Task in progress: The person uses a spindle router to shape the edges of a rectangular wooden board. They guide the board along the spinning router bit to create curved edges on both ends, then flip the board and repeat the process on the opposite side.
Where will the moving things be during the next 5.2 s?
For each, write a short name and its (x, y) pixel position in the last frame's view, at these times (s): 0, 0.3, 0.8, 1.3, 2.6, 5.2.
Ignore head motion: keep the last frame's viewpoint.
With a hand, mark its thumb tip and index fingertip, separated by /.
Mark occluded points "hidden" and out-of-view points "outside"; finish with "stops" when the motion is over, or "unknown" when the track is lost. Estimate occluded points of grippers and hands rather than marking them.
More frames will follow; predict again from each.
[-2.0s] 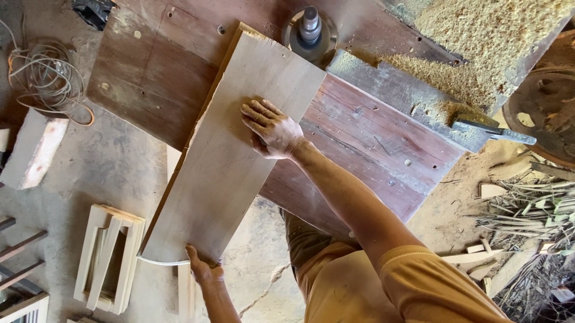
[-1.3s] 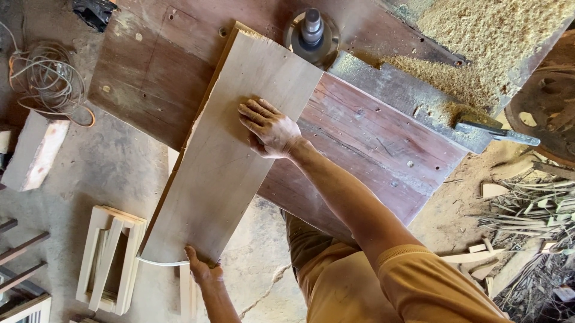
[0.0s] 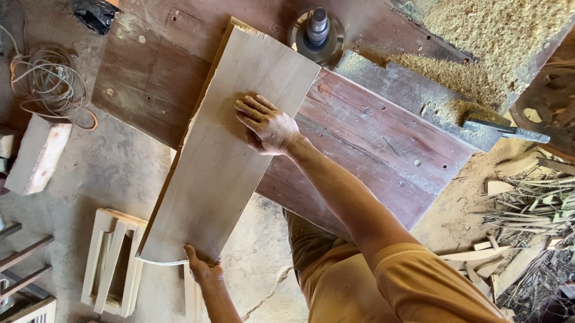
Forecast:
light wooden board with curved end: (226, 148) (225, 148) (224, 146) (222, 146) (209, 144) hidden
right hand: (246, 131)/(235, 113) (244, 132)/(234, 113) (243, 131)/(233, 111) (241, 129)/(230, 110) (222, 125)/(209, 104) (384, 186)/(363, 174)

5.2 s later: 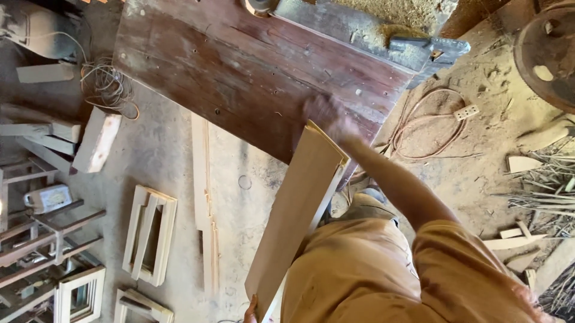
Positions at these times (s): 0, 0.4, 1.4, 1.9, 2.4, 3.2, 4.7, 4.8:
light wooden board with curved end: hidden (294, 218) (404, 233) (538, 252) (400, 192) (400, 147) (358, 104) (358, 104)
right hand: (338, 122)/(312, 107) (341, 209)/(327, 202) unknown

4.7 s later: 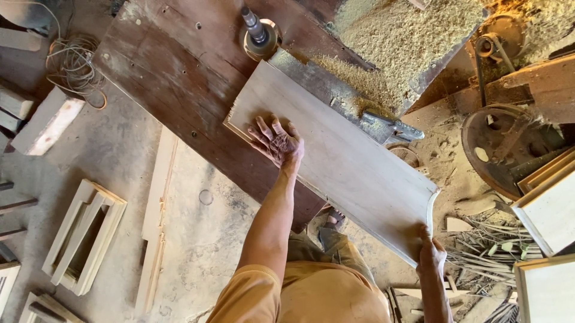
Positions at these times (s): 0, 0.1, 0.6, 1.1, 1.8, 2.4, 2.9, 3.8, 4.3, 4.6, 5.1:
light wooden board with curved end: (331, 161) (331, 161) (325, 156) (320, 152) (316, 147) (312, 143) (308, 140) (297, 131) (289, 122) (287, 119) (281, 115)
left hand: (289, 126)/(275, 117) (288, 125)/(274, 116) (283, 120)/(268, 111) (280, 116)/(265, 109) (275, 111)/(261, 104) (271, 108)/(257, 100) (267, 105)/(254, 96) (258, 98)/(244, 90) (254, 96)/(237, 86) (251, 93)/(235, 84) (246, 90)/(230, 81)
right hand: (423, 228)/(420, 242) (421, 227)/(417, 238) (416, 223)/(413, 231) (412, 219)/(408, 230) (408, 215)/(402, 228) (403, 212)/(398, 224) (399, 209)/(394, 219) (388, 211)/(402, 193) (353, 198)/(355, 182) (350, 195)/(351, 178) (344, 190)/(344, 174)

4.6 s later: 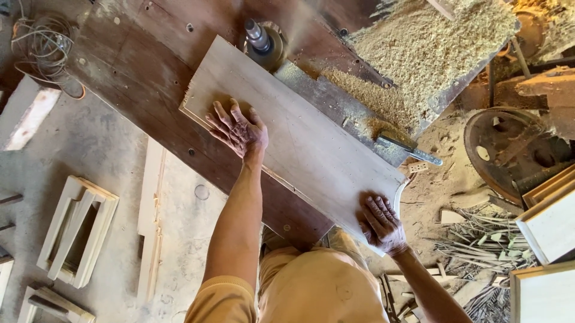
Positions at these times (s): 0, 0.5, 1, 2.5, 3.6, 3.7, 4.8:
light wooden board with curved end: (293, 142) (287, 137) (279, 132) (261, 116) (249, 105) (248, 104) (239, 95)
left hand: (252, 110)/(234, 101) (247, 106)/(228, 97) (241, 101)/(221, 91) (221, 85)/(203, 76) (211, 78)/(192, 67) (211, 77)/(192, 67) (198, 67)/(178, 57)
right hand: (360, 223)/(361, 206) (354, 218)/(354, 201) (347, 211)/(347, 196) (332, 198)/(331, 184) (321, 188)/(321, 173) (320, 187)/(320, 173) (309, 178)/(309, 164)

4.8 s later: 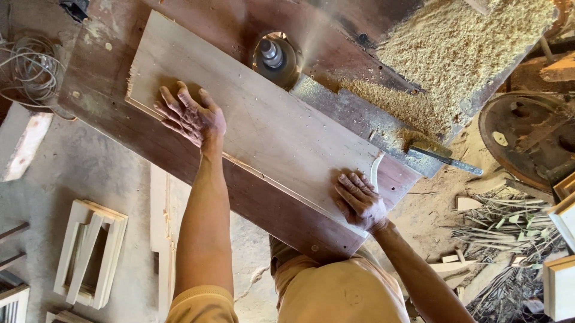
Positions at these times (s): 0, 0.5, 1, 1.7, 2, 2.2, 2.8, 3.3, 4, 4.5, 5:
light wooden board with curved end: (252, 120) (245, 116) (235, 111) (223, 104) (219, 101) (216, 98) (207, 93) (202, 96) (205, 96) (198, 90) (188, 85)
left hand: (202, 92)/(181, 84) (193, 88)/(172, 79) (184, 83)/(164, 74) (172, 76)/(151, 67) (166, 73)/(145, 64) (163, 71)/(142, 62) (153, 64)/(132, 56) (230, 103)/(205, 87) (225, 101)/(202, 86) (216, 96)/(193, 80) (209, 91)/(185, 75)
right hand: (336, 201)/(335, 187) (330, 196)/(328, 182) (322, 192)/(320, 178) (312, 186)/(309, 171) (307, 183)/(305, 169) (304, 181)/(301, 166) (294, 176)/(291, 160) (289, 172)/(286, 158) (281, 168)/(278, 153) (273, 164)/(270, 149) (265, 160)/(262, 145)

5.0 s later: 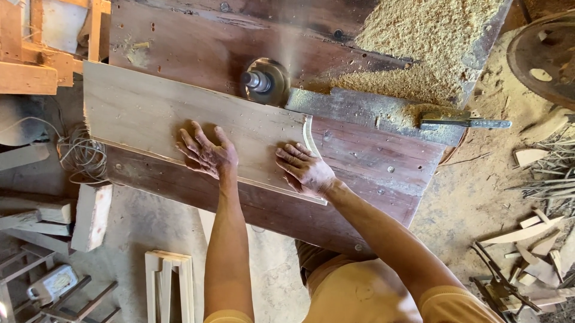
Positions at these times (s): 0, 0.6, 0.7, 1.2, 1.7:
light wooden board with curved end: (198, 131) (188, 129) (187, 129) (182, 127) (176, 126)
left hand: (218, 129)/(194, 122) (210, 129)/(186, 123) (208, 128)/(184, 123) (202, 126)/(179, 121) (196, 125)/(173, 120)
right hand: (283, 175)/(275, 162) (275, 173)/(267, 159) (274, 173)/(266, 160) (268, 171)/(260, 158) (263, 170)/(255, 157)

